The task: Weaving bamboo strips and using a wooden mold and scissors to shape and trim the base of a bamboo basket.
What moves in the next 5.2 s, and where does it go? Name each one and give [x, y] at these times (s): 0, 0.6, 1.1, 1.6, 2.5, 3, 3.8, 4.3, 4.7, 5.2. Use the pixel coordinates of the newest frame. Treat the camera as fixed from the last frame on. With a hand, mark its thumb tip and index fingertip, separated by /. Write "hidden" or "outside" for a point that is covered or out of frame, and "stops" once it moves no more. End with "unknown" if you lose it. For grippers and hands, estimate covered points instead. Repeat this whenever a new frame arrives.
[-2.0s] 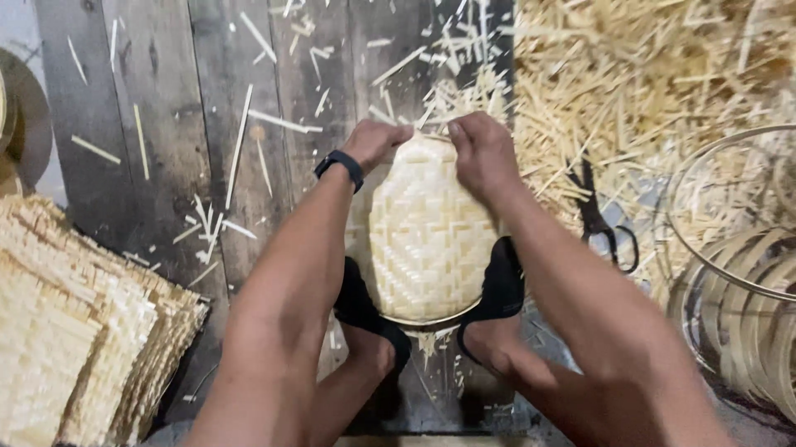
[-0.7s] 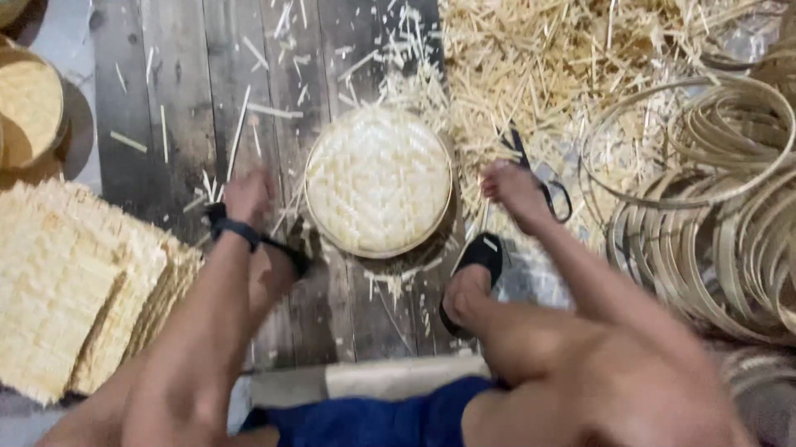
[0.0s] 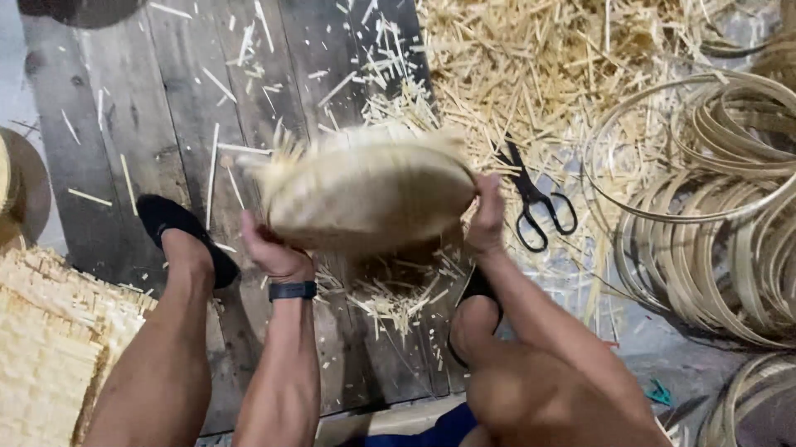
round woven bamboo basket: [367, 186] [400, 244] [402, 244] [404, 246] [408, 246] [411, 243] [393, 251] [391, 248] [398, 245] [397, 242]
black scissors: [530, 195] [528, 211] [541, 236] [492, 244] [476, 200] [479, 200] [483, 215] [488, 215] [479, 204] [489, 204]
left hand: [249, 220]/[266, 205] [336, 227]/[329, 233] [347, 231]/[329, 238] [454, 251]/[380, 199] [455, 233]/[386, 195] [459, 270]/[417, 202] [449, 235]/[389, 224] [449, 262]/[405, 225] [443, 283]/[413, 234] [426, 301]/[419, 245]
right hand: [492, 191]/[468, 202] [524, 236]/[547, 218] [539, 270]/[547, 260] [509, 280]/[523, 277] [487, 223]/[520, 220] [489, 224]/[520, 208] [504, 230]/[523, 220] [505, 229]/[527, 221] [509, 218]/[526, 216] [515, 214]/[530, 210]

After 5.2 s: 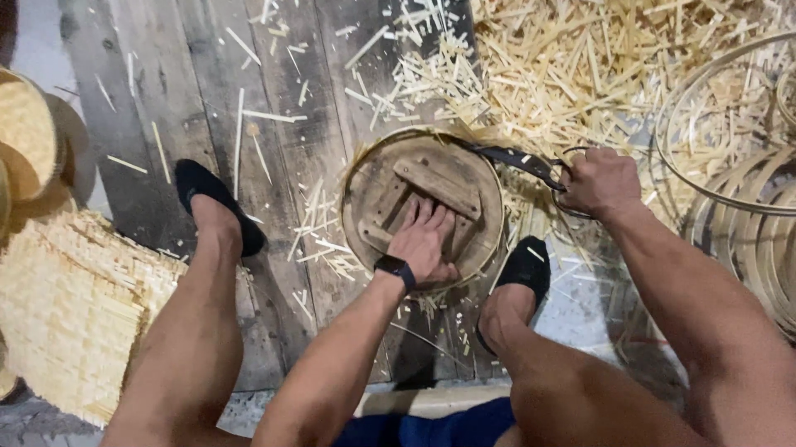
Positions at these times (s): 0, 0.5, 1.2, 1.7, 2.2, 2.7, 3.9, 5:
round woven bamboo basket: [423, 209] [428, 211] [422, 210] [425, 212] [427, 219] [422, 221] [424, 225] [422, 229]
round wooden mold: [423, 209] [428, 211] [422, 210] [425, 212] [427, 219] [422, 221] [424, 225] [422, 229]
black scissors: [532, 165] [534, 166] [502, 155] [518, 166] [515, 176] [521, 188] [520, 176] [533, 162]
left hand: [452, 273]/[447, 213] [427, 278]/[454, 227] [483, 227]/[432, 179] [457, 262]/[453, 194] [446, 272]/[464, 212] [444, 268]/[458, 206] [421, 281]/[456, 253] [417, 292]/[446, 280]
right hand: [563, 178]/[582, 173] [566, 182]/[586, 173] [522, 190]/[566, 170] [531, 189]/[568, 179] [544, 201]/[563, 171] [547, 223]/[571, 226] [543, 201]/[564, 184] [540, 192]/[576, 193]

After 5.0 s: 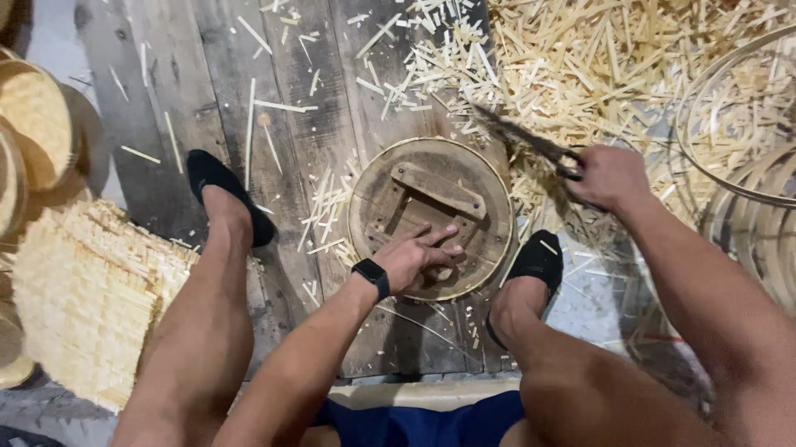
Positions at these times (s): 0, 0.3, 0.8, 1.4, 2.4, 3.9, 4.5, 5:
round woven bamboo basket: [430, 219] [429, 220] [430, 222] [441, 225] [436, 223] [440, 201] [416, 175] outside
round wooden mold: [430, 219] [430, 220] [433, 222] [451, 220] [425, 231] [421, 222] [497, 267] [676, 340]
black scissors: [545, 149] [609, 236] [681, 61] [618, 176] stops
pile of bamboo shavings: [603, 68] [603, 68] outside outside stops
left hand: [426, 282]/[455, 269] [430, 280]/[450, 273] [438, 283]/[455, 270] [477, 140]/[469, 138] [378, 165]/[370, 164] [397, 245]/[398, 246] [358, 215]/[359, 209] outside
right hand: [552, 180]/[590, 181] [620, 260]/[654, 256] [654, 84]/[698, 104] [519, 215]/[523, 211] [509, 229]/[513, 225] [495, 201]/[517, 164] [609, 154]/[558, 140] [746, 194]/[678, 195]

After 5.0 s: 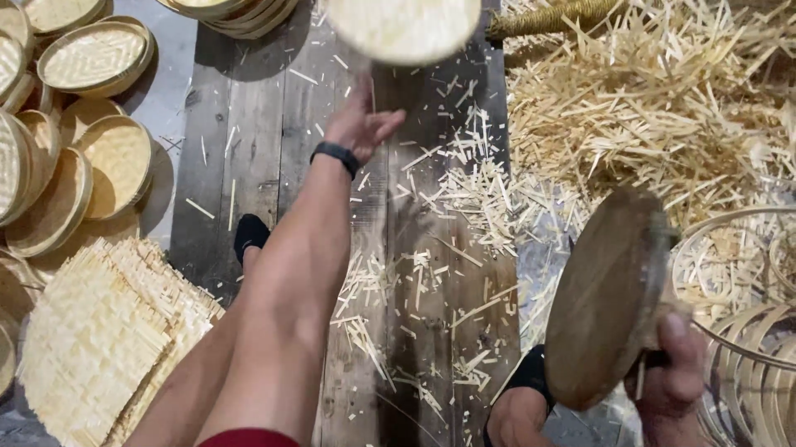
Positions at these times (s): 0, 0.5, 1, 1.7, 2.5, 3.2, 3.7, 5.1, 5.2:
round wooden mold: [606, 298] [470, 288] [445, 294] [418, 281] [397, 291] [400, 288] [326, 262] stops
square woven bamboo sheet: [93, 341] [93, 341] [106, 328] [98, 322] [106, 339] [95, 288] [170, 225] [304, 187] [304, 187]
square woven bamboo sheet: hidden hidden hidden hidden hidden hidden [142, 349] [421, 262] [441, 273]
left hand: [353, 81]/[360, 98] [223, 294]/[182, 260] [166, 365]/[164, 358] [180, 368]/[132, 340] [134, 346]/[126, 346] [151, 237]/[153, 237] [249, 220]/[248, 207] [395, 304]/[394, 305] [446, 346]/[448, 333]
right hand: [680, 319]/[634, 314] [536, 264]/[501, 258] [534, 293]/[528, 292] [522, 319]/[509, 341] [523, 321]/[513, 340] [534, 314]/[520, 323] [565, 304]/[543, 306] [437, 318]/[441, 292] [435, 321]/[443, 303]

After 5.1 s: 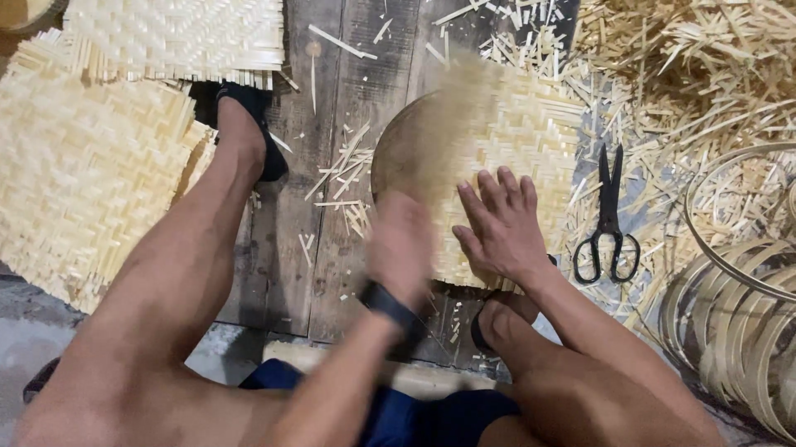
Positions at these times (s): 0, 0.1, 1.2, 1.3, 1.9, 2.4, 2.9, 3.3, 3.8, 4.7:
square woven bamboo sheet: [491, 168] [518, 186] [474, 180] [490, 182] stops
thin bamboo hoop: [756, 221] [756, 221] outside outside outside outside [682, 17] outside [653, 144] [550, 126]
left hand: [421, 210]/[418, 211] [486, 269]/[491, 254] [380, 171]/[321, 146] [370, 153]/[297, 134] [486, 146]/[435, 94] outside [463, 49]/[484, 55] [649, 256]/[662, 256] [404, 49]/[425, 80] [343, 69]/[363, 108]
right hand: [460, 229]/[469, 200] [457, 232]/[468, 212] [769, 291]/[763, 289] [773, 287]/[774, 280] outside outside outside outside outside [766, 152]/[688, 154]

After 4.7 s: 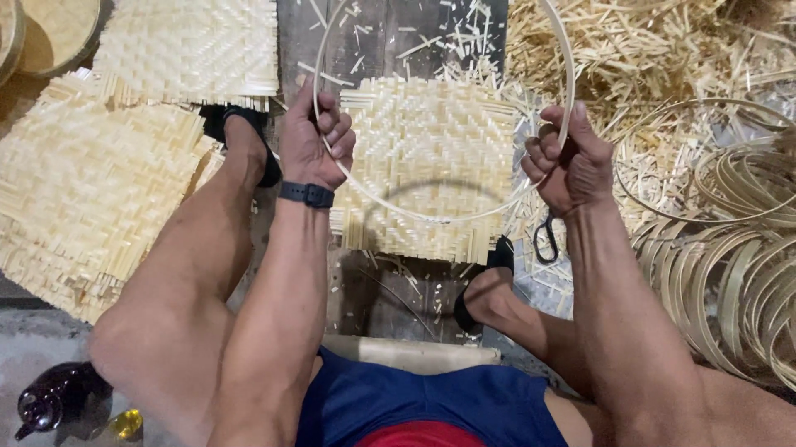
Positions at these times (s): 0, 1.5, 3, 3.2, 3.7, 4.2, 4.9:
square woven bamboo sheet: [425, 168] [425, 168] [434, 145] [430, 156] [430, 159] [425, 155] [405, 162]
thin bamboo hoop: [444, 89] [433, 166] [431, 158] [428, 168] [427, 168] [422, 166] [409, 172]
left hand: [307, 77]/[323, 104] [359, 163]/[353, 157] [433, 92]/[427, 95] [435, 84]/[429, 91] [435, 80]/[427, 91] [414, 68]/[406, 64] [358, 100]/[356, 134]
right hand: [587, 106]/[549, 118] [505, 164]/[511, 164] [448, 82]/[450, 60] [449, 91]/[446, 90] [475, 114]/[473, 137] [440, 65]/[437, 57] [366, 103]/[403, 121]

